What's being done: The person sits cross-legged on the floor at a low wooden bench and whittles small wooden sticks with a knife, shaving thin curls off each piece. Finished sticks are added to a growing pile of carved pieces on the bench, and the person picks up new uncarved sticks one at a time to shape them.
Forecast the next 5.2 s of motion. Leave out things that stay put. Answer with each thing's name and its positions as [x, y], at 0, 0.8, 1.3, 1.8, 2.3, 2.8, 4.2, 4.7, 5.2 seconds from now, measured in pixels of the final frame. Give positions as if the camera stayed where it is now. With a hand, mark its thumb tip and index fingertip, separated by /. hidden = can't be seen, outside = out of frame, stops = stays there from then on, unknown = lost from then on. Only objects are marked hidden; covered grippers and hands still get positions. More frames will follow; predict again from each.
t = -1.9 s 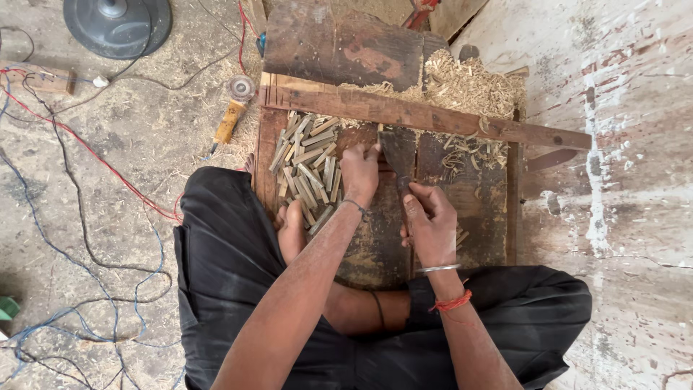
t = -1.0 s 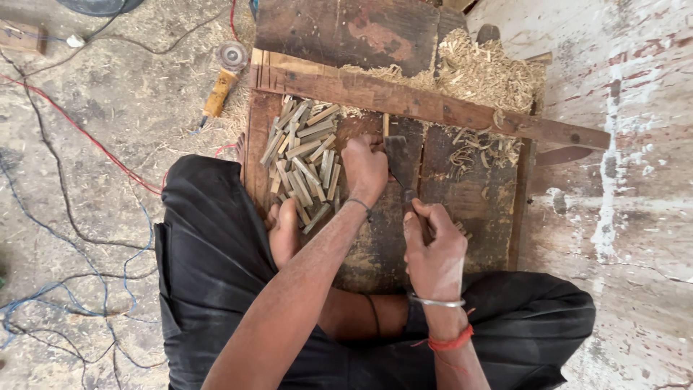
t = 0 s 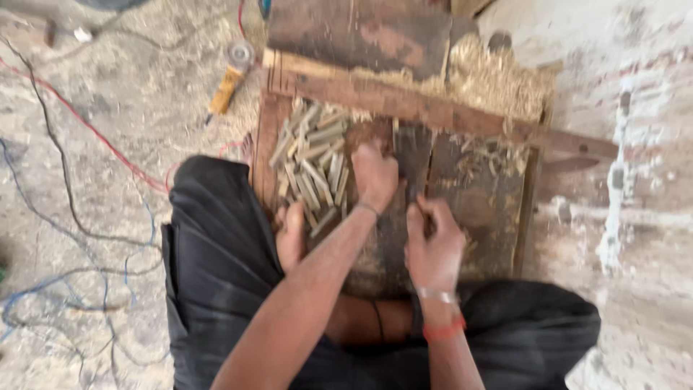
wide-bladed carving knife with dark handle: [414, 185] [415, 203] [410, 176] [416, 189] [415, 187] [415, 186] [416, 175] stops
left hand: [382, 160]/[384, 148] [385, 157]/[388, 143] [384, 154]/[386, 144] [387, 160]/[394, 146] [387, 158]/[392, 148] [387, 152]/[394, 137] [396, 157]/[399, 146] stops
right hand: [412, 205]/[412, 200] [414, 223]/[413, 216] [408, 191]/[409, 191] [416, 205]/[416, 205] [414, 205]/[413, 201] [416, 201]/[414, 194] [419, 189]/[419, 172] [421, 196]/[421, 180] [416, 196]/[417, 180]

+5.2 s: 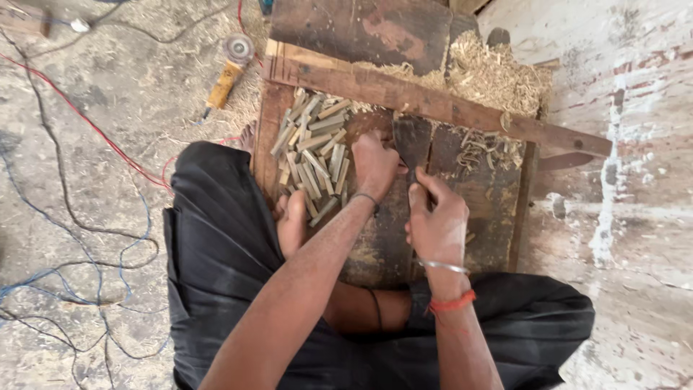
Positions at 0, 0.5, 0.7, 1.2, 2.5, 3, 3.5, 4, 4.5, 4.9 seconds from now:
wide-bladed carving knife with dark handle: [415, 171] [412, 163] [411, 170] [407, 158] [412, 178] [415, 191] [415, 192] [414, 187] [415, 175] [414, 176]
left hand: [391, 152]/[395, 139] [388, 146]/[389, 133] [389, 150]/[391, 138] [388, 139]/[389, 136] [389, 138]/[397, 143] [386, 141]/[396, 138] [386, 147]/[398, 144] [382, 148]/[392, 136] [381, 153]/[393, 146] [386, 149]/[392, 147]
right hand: [414, 189]/[415, 173] [414, 175]/[415, 162] [409, 179]/[410, 163] [406, 165]/[409, 152] [413, 194]/[418, 176] [417, 207]/[421, 188] [417, 210]/[420, 194] [419, 205]/[420, 190] [412, 191]/[414, 179] [413, 190]/[418, 176]

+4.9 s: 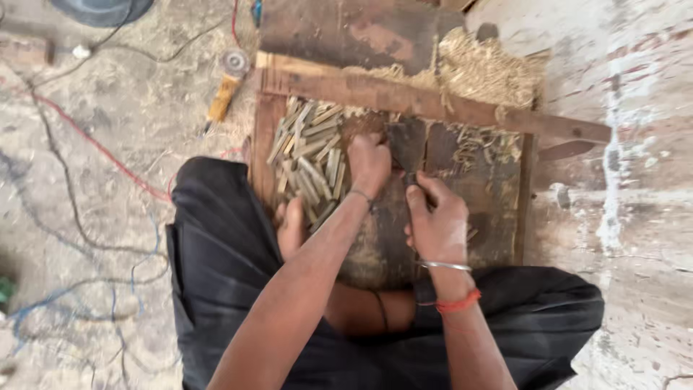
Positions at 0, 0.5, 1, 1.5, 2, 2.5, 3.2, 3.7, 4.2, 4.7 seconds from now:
wide-bladed carving knife with dark handle: [412, 175] [419, 177] [415, 185] [412, 183] [412, 179] [411, 164] [406, 157] [406, 170] [407, 175] [413, 172]
left hand: [383, 150]/[390, 148] [383, 146]/[395, 145] [381, 145]/[391, 135] [379, 147]/[388, 136] [379, 137]/[383, 130] [378, 142]/[385, 134] [378, 138]/[385, 137] [381, 141]/[390, 136] [377, 124]/[376, 128] [386, 130]/[387, 134]
right hand: [412, 189]/[416, 175] [432, 179]/[428, 166] [419, 198]/[420, 182] [416, 198]/[417, 182] [413, 186]/[415, 171] [413, 171]/[414, 161] [409, 167]/[411, 158] [411, 181]/[411, 170] [410, 184]/[409, 171] [415, 185]/[418, 170]

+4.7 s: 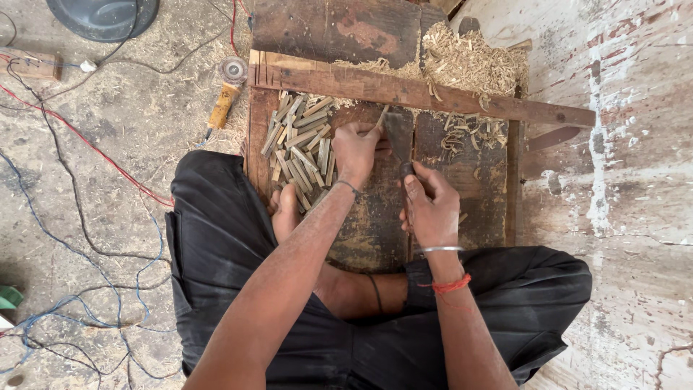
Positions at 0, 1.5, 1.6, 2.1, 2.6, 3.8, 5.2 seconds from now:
wide-bladed carving knife with dark handle: [406, 166] [412, 179] [411, 181] [409, 177] [409, 188] [404, 159] [409, 183]
left hand: [379, 128]/[381, 132] [376, 147]/[376, 140] [378, 148]/[375, 143] [376, 147]/[374, 142] [372, 148]/[372, 142] [378, 150]/[373, 144] [371, 144]/[369, 139]
right hand: [408, 177]/[411, 164] [418, 194]/[417, 181] [416, 196]/[415, 184] [412, 192]/[411, 181] [410, 197]/[409, 185] [408, 173]/[408, 164] [409, 181]/[405, 174]

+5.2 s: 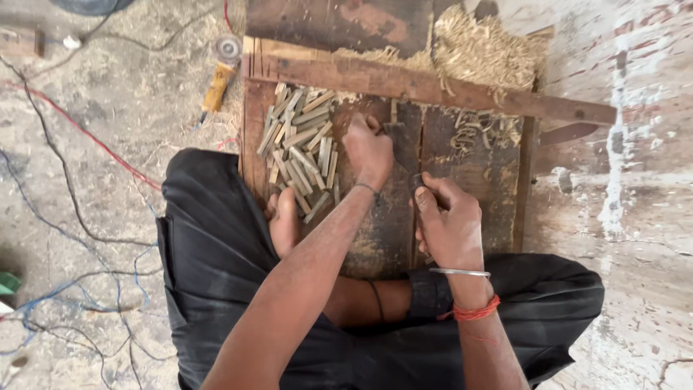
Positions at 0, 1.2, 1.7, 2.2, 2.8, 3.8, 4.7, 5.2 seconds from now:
wide-bladed carving knife with dark handle: [415, 179] [414, 153] [411, 148] [412, 154] [412, 148] [460, 158] [469, 153] [465, 151]
left hand: [374, 132]/[372, 127] [380, 131]/[376, 125] [385, 130]/[378, 125] [380, 130]/[375, 124] [383, 129]/[378, 122] [375, 117]/[376, 110] [356, 100]/[360, 93] [329, 148]/[322, 128]
right hand: [415, 177]/[410, 169] [414, 167]/[414, 156] [414, 155]/[414, 146] [413, 160]/[411, 149] [416, 155]/[414, 146] [465, 174]/[470, 160] [474, 167]/[476, 154] [471, 168]/[473, 154]

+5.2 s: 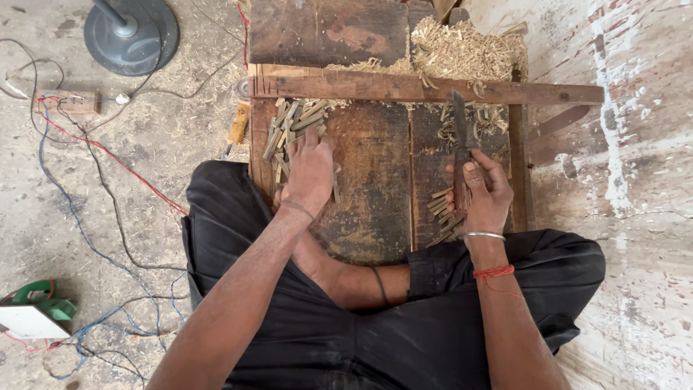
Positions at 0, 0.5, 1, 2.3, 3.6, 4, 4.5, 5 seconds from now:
wide-bladed carving knife with dark handle: [461, 149] [460, 149] [458, 150] [429, 163] [425, 172] [417, 181] [415, 189] [407, 160]
small wooden stick: hidden hidden [348, 153] [378, 116] [393, 122] [396, 124] [398, 127] hidden
left hand: [336, 162]/[327, 144] [334, 166]/[334, 155] [359, 151]/[354, 140] [377, 120]/[374, 125] [390, 139]/[382, 131] [389, 145]/[382, 138] [386, 149]/[377, 138] [387, 152]/[377, 141]
right hand: [468, 163]/[471, 152] [465, 164]/[468, 151] [464, 166]/[466, 154] [435, 177]/[437, 161] [429, 198]/[436, 171] [420, 204]/[423, 180] [414, 209]/[418, 189] [405, 176]/[409, 164]

